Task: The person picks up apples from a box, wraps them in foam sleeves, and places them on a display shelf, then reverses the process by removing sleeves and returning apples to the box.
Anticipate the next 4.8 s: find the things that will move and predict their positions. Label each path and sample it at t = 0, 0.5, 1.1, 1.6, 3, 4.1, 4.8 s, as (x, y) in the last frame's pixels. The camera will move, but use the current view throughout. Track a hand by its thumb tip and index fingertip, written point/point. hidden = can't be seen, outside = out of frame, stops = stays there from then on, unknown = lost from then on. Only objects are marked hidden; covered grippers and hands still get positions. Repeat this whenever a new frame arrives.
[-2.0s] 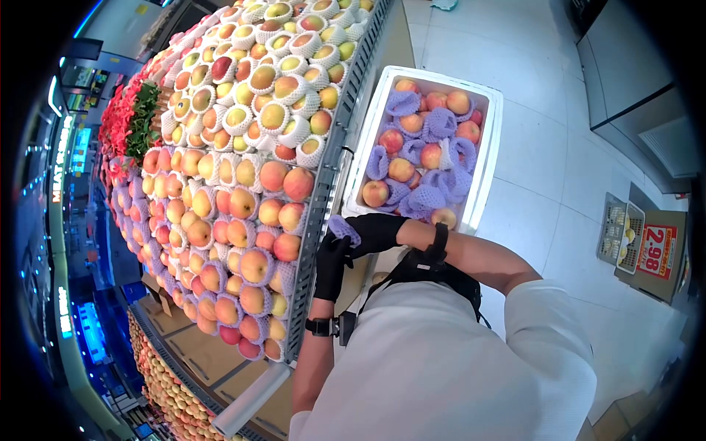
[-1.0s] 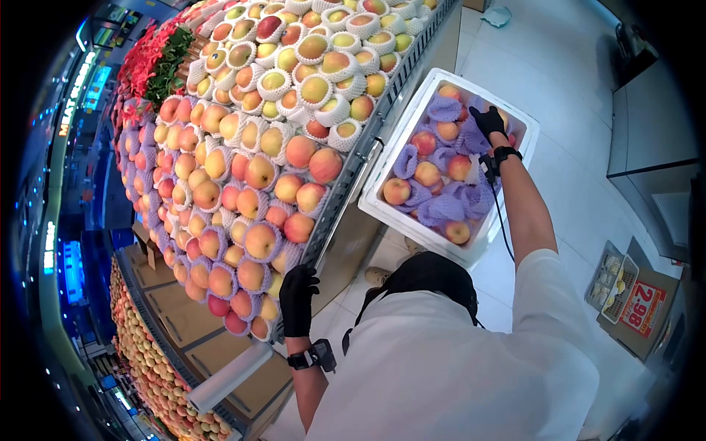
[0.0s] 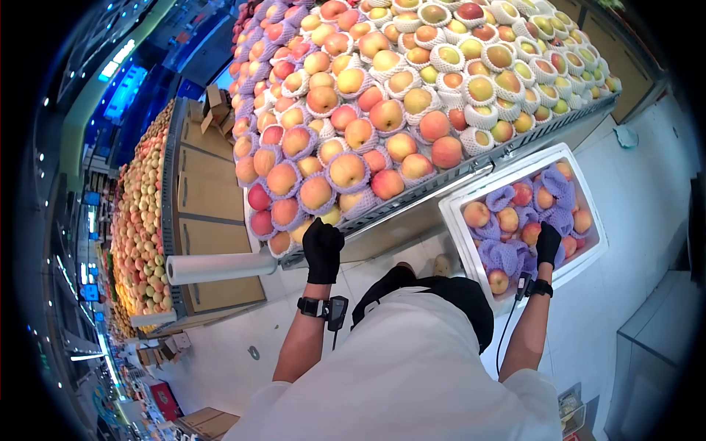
red-yellow apple: (282, 178) (282, 178) (282, 178) (282, 178) (275, 181) (252, 187) (256, 190)
purple foam sleeve: (282, 180) (282, 180) (282, 180) (282, 180) (273, 184) (251, 177) (253, 180)
left hand: (318, 220)/(319, 237) (295, 227)/(299, 245) (256, 214)/(263, 223) (242, 216)/(252, 221) (244, 212)/(253, 217) (245, 202)/(247, 196) (250, 204)/(252, 198)
right hand: (543, 231)/(541, 223) (521, 215)/(521, 208) (477, 195)/(475, 190) (414, 164)/(409, 157) (265, 198)/(262, 169) (250, 207)/(234, 176) (253, 211)/(240, 177)

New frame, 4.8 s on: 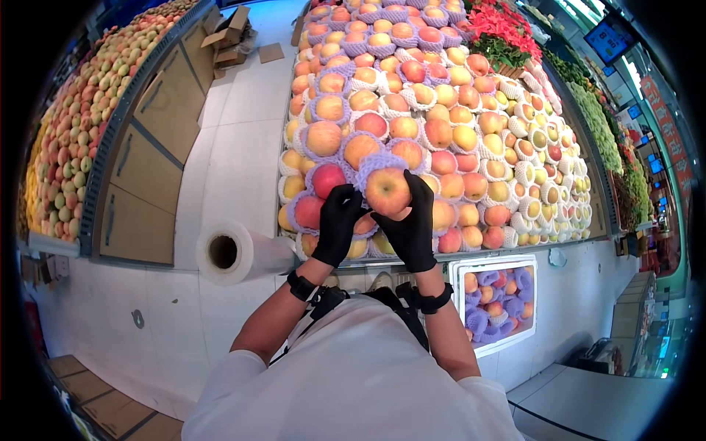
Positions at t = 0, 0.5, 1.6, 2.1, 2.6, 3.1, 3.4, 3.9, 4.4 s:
red-yellow apple: (387, 191) (385, 196) (451, 179) (467, 189) (490, 209) (522, 257) (525, 292) (523, 328) (506, 323)
purple foam sleeve: (377, 173) (369, 177) (358, 183) (360, 187) (385, 190) (439, 199) (458, 213) (481, 233) (473, 238)
left hand: (358, 198)/(357, 190) (357, 199)/(355, 192) (338, 193)/(340, 196) (340, 195)/(344, 201) (367, 198)/(368, 205) (426, 206)/(426, 211) (450, 213)/(449, 217) (479, 234)/(472, 241) (471, 242)/(462, 247)
right hand: (376, 214)/(408, 174) (372, 212)/(404, 174) (421, 194)/(427, 188) (436, 201)/(445, 187) (479, 224)/(498, 203) (508, 264)/(533, 252) (512, 295)/(529, 287) (524, 329)/(518, 327) (500, 323)/(503, 324)

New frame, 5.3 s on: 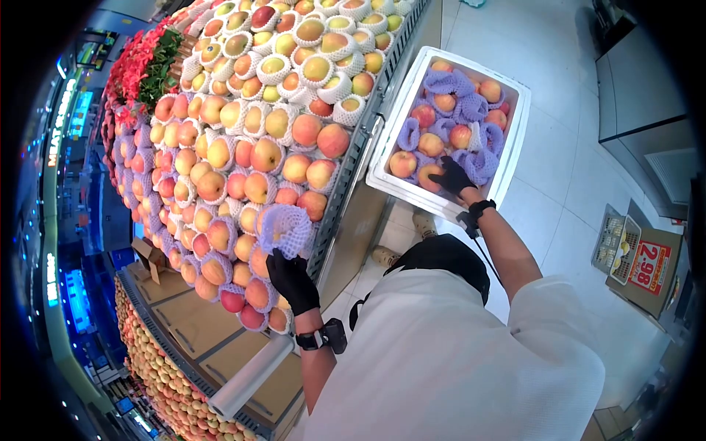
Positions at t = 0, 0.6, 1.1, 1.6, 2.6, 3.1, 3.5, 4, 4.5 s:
purple foam sleeve: (284, 230) (338, 217) (361, 221) (431, 151) (448, 146) hidden hidden hidden hidden
left hand: (275, 252)/(282, 250) (325, 233)/(328, 236) (362, 224)/(363, 224) (353, 231)/(356, 225) (295, 270)/(307, 285) (285, 307)/(299, 317) (272, 326)/(285, 333) (250, 329)/(262, 335) (242, 333)/(251, 335)
right hand: (431, 179)/(441, 158) (409, 172)/(410, 172) (360, 238)/(351, 224) (436, 165)/(437, 152) (460, 128)/(464, 133) (426, 140)/(435, 141) (379, 135)/(392, 143) (319, 171)/(322, 173) (280, 198)/(285, 197)

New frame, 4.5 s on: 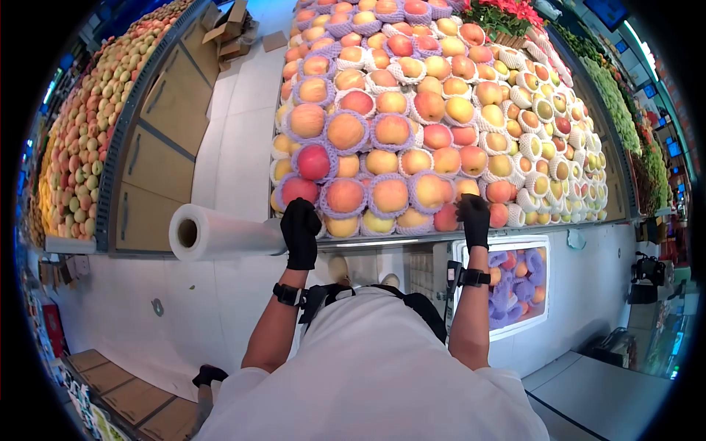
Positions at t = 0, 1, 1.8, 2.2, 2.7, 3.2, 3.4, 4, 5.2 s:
red-yellow apple: (344, 132) (341, 133) (349, 122) (349, 159) (349, 176) (352, 169) (352, 166) (347, 173) (521, 212)
purple foam sleeve: (345, 135) (339, 136) (345, 126) (347, 162) (346, 168) (345, 156) (346, 152) (334, 156) (370, 190)
left hand: (300, 201)/(308, 214) (307, 191)/(317, 192) (304, 187)/(311, 188) (322, 172)/(328, 167) (316, 167)/(338, 166) (331, 175)/(337, 167) (346, 192)/(338, 169) (335, 181)/(333, 163) (371, 195)/(382, 195)
right hand: (464, 197)/(461, 199) (352, 155)/(331, 115) (347, 145)/(346, 102) (351, 181)/(348, 128) (342, 199)/(353, 138) (348, 194)/(372, 140) (349, 192)/(378, 145) (329, 199)/(362, 152) (487, 220)/(506, 209)

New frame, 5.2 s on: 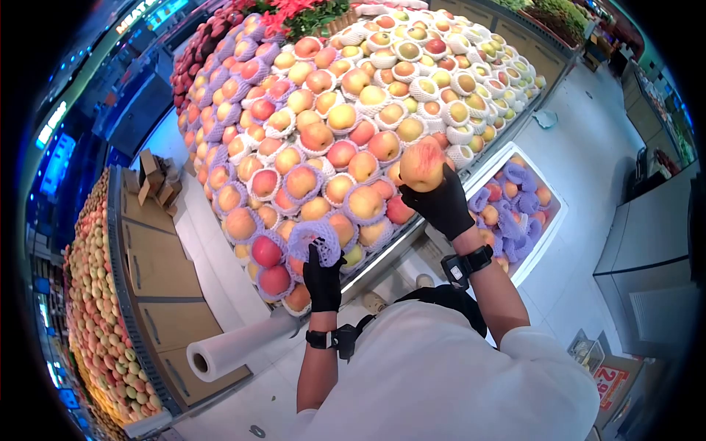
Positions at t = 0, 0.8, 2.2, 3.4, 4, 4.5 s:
red-yellow apple: (422, 165) (511, 189) (555, 218) (532, 231) stops
purple foam sleeve: (314, 241) (361, 223) (382, 237) (395, 240) (431, 238) (439, 239)
left hand: (312, 247)/(323, 239) (378, 220)/(387, 222) (401, 236)/(409, 240) (414, 235)/(416, 235) (458, 237)/(450, 236) (461, 239)/(463, 240)
right hand: (403, 196)/(413, 172) (510, 198)/(515, 181) (554, 215)/(554, 217) (545, 209)/(545, 213) (492, 218)/(483, 211) (472, 255)/(460, 237)

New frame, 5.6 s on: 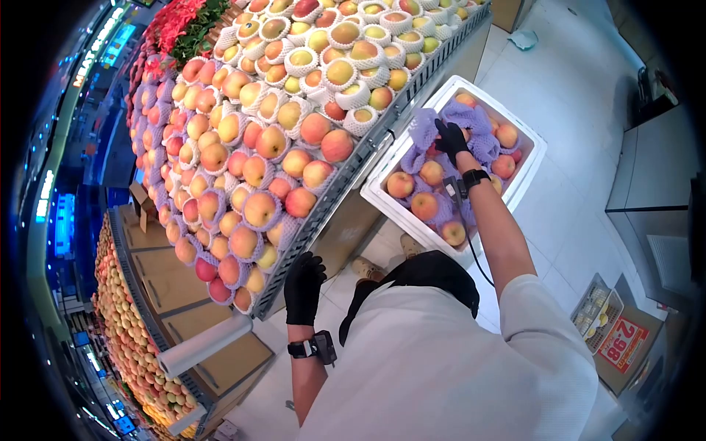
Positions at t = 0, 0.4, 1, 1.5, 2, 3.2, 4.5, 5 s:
left hand: (300, 263)/(311, 255) (276, 255)/(282, 273) (252, 263)/(261, 279) (229, 276)/(239, 290) (211, 280)/(220, 293) (199, 282)/(204, 284) (200, 291)/(195, 293) (200, 265)/(182, 273)
right hand: (432, 121)/(435, 127) (446, 145)/(445, 147) (447, 152)/(442, 140) (416, 151)/(413, 143) (374, 159)/(375, 160) (317, 163)/(314, 158) (211, 199)/(213, 196) (220, 191)/(222, 190)

